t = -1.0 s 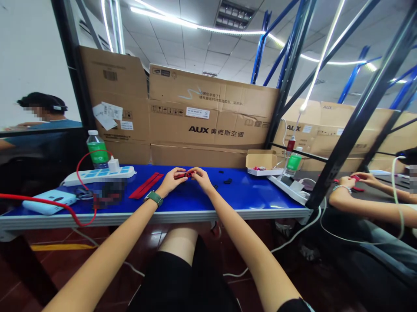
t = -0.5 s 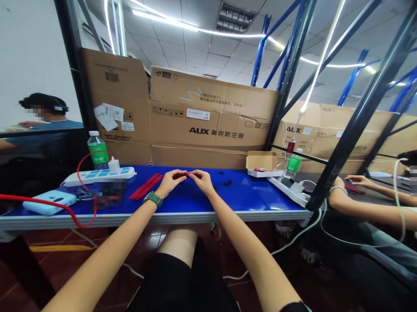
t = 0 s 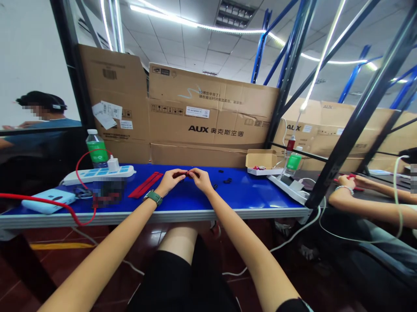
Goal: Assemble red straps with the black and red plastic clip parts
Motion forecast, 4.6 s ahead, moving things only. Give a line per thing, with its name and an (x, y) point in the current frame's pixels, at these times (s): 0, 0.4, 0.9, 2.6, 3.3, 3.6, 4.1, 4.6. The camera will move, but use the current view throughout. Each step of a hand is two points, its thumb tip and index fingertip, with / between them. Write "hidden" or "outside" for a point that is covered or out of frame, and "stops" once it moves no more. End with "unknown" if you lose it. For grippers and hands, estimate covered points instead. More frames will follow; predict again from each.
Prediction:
red strap: (149, 185) (149, 185) (149, 185) (149, 185) (149, 185) (149, 185) (147, 186) (183, 184)
left hand: (187, 176)/(187, 172) (187, 177)/(186, 174) (184, 173)/(187, 173) (182, 176)/(180, 172) (172, 179)/(180, 177) (177, 180)/(183, 178) (176, 179)/(176, 176) (183, 181)/(185, 183)
right hand: (190, 173)/(187, 174) (187, 174)/(189, 177) (190, 172)/(191, 173) (188, 176)/(187, 179) (196, 182)/(188, 180) (193, 181)/(189, 177) (205, 179)/(203, 177) (204, 183)/(206, 176)

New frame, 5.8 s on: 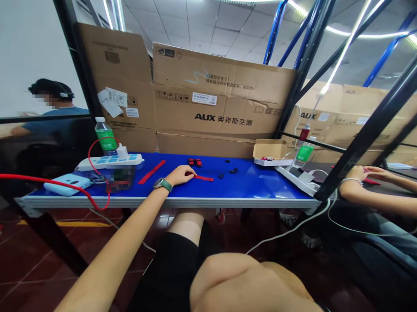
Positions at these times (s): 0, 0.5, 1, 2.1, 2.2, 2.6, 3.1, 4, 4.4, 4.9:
red strap: (201, 178) (202, 178) (202, 177) (207, 178) (208, 178) (209, 179) (200, 178) (197, 166) stops
black plastic clip: (235, 169) (235, 169) (235, 169) (235, 169) (233, 169) (228, 161) (194, 162) (192, 162) stops
left hand: (194, 175)/(196, 175) (193, 175)/(196, 175) (193, 176)/(197, 174) (195, 179)/(200, 177) (196, 179)/(200, 176) (197, 177)/(198, 176) (192, 168)/(195, 161) (192, 166)/(189, 160) (194, 168)/(192, 162) (195, 171)/(194, 164)

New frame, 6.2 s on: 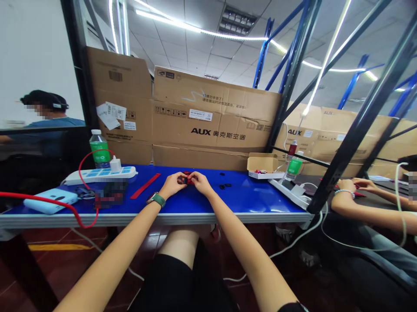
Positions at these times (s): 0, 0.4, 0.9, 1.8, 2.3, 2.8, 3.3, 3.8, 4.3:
red strap: (188, 179) (187, 180) (189, 176) (186, 181) (190, 186) (197, 190) (195, 189) (193, 187) (191, 182)
black plastic clip: (222, 186) (222, 186) (222, 186) (222, 186) (222, 186) (221, 185) (219, 185) (208, 178) (193, 181)
left hand: (187, 186)/(187, 178) (186, 187)/(189, 180) (188, 181)/(192, 178) (179, 180)/(181, 176) (180, 181)/(183, 176) (194, 187)/(196, 187) (196, 191)/(199, 190) (196, 189)/(197, 185) (194, 183)/(192, 184)
right hand: (192, 179)/(189, 178) (191, 183)/(191, 178) (190, 178)/(196, 174) (185, 186)/(188, 180) (198, 179)/(198, 177) (222, 176)/(221, 177) (217, 185)/(219, 184) (209, 180)/(205, 177) (192, 183)/(194, 182)

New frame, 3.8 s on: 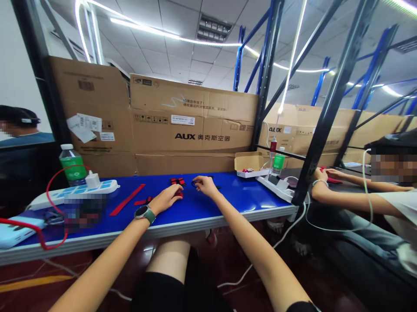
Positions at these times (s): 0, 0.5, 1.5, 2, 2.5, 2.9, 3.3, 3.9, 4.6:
red strap: (179, 194) (176, 190) (176, 189) (178, 191) (181, 190) (179, 191) (183, 192) (178, 186) (175, 186)
black plastic clip: (194, 183) (179, 188) (179, 188) (180, 189) (183, 189) (182, 191) hidden hidden hidden
left hand: (182, 196)/(184, 191) (180, 190)/(177, 191) (178, 190)/(178, 190) (179, 192)/(179, 194) (182, 194)/(182, 190) (181, 196)/(183, 190) (179, 196)/(178, 190) (176, 189)/(176, 187) (175, 186)/(175, 186)
right hand: (196, 185)/(192, 182) (178, 190)/(180, 189) (179, 191)/(179, 187) (177, 193)/(179, 188) (180, 190)/(183, 187) (182, 192)/(185, 186) (197, 185)/(196, 181) (187, 183)/(183, 182) (181, 185)/(176, 184)

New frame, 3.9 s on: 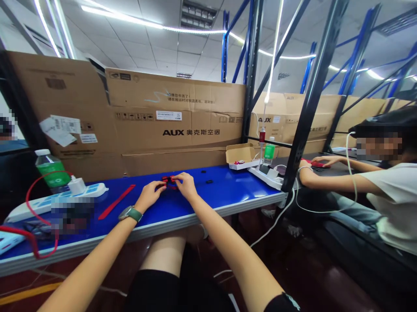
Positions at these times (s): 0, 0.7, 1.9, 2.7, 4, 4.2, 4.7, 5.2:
right hand: (177, 180)/(172, 179) (170, 183)/(165, 182) (169, 186)/(165, 185) (168, 185)/(168, 188) (162, 188)/(168, 185) (164, 186)/(170, 184) (164, 187)/(166, 181) (163, 183)/(164, 179)

